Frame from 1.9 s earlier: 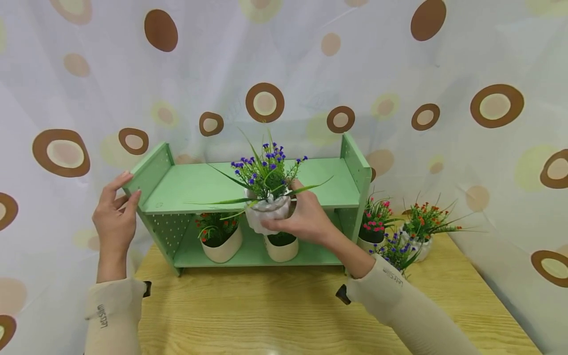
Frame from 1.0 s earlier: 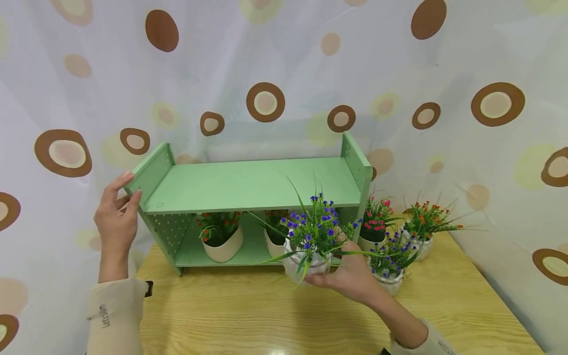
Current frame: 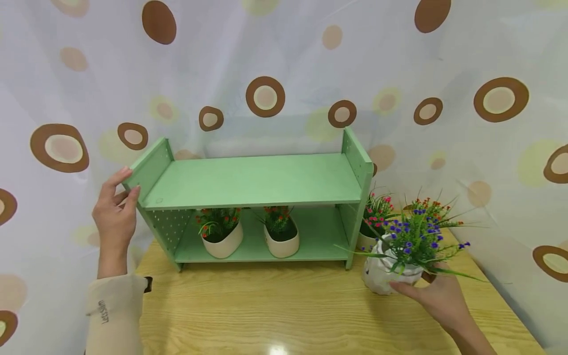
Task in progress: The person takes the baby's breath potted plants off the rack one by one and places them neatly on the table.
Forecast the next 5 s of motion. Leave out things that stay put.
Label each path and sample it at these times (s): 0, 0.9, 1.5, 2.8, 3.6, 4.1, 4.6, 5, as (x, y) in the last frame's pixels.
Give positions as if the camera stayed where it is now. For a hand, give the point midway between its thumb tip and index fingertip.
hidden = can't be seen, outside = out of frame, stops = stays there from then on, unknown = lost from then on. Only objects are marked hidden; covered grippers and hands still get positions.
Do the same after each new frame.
purple baby's breath in white ribbed pot: (399, 259) (452, 251) (439, 260) hidden (427, 265) stops
right hand: (401, 259) (449, 252) (443, 260) unknown

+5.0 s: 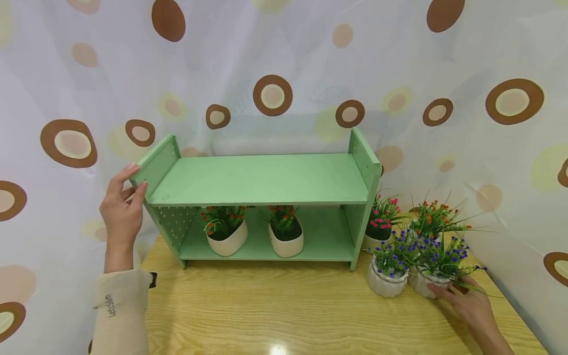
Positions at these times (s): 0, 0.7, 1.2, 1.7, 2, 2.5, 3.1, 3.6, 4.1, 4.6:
orange baby's breath in printed cream oval pot: (286, 231) (286, 231) (286, 231) (286, 231) (286, 231) (286, 231) (285, 231) (286, 231) (289, 236) (292, 244)
right hand: (437, 276) (441, 264) (468, 254) (439, 236) (395, 227) (315, 230) (296, 228) (296, 227) (299, 232) (303, 242)

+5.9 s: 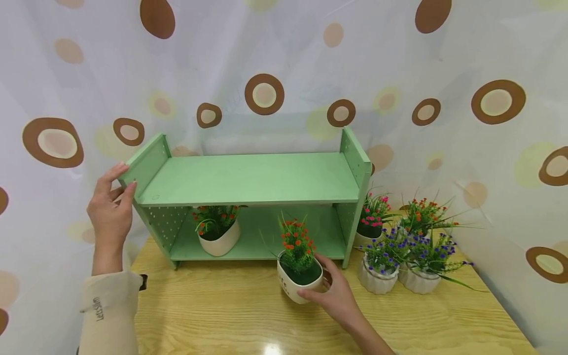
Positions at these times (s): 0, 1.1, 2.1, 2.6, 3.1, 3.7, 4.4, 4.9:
orange baby's breath in printed cream oval pot: (299, 266) (318, 277) (321, 280) stops
left hand: (144, 175) (144, 175) (144, 175) (144, 175) (144, 174) (162, 196) (211, 230) (226, 228)
right hand: (312, 265) (329, 276) (332, 282) (336, 271) (358, 231) (370, 162) (365, 167) (365, 167)

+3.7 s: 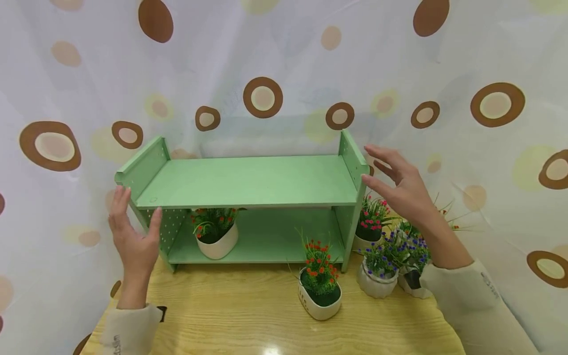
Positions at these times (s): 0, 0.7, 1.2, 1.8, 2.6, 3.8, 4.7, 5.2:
orange baby's breath in cream oval pot: (216, 234) (216, 234) (219, 231) (224, 233) (237, 252) (247, 271) (252, 281) (251, 283)
left hand: (159, 199) (209, 232) (224, 231) (230, 233) (239, 254) (247, 270) (254, 279) (255, 281)

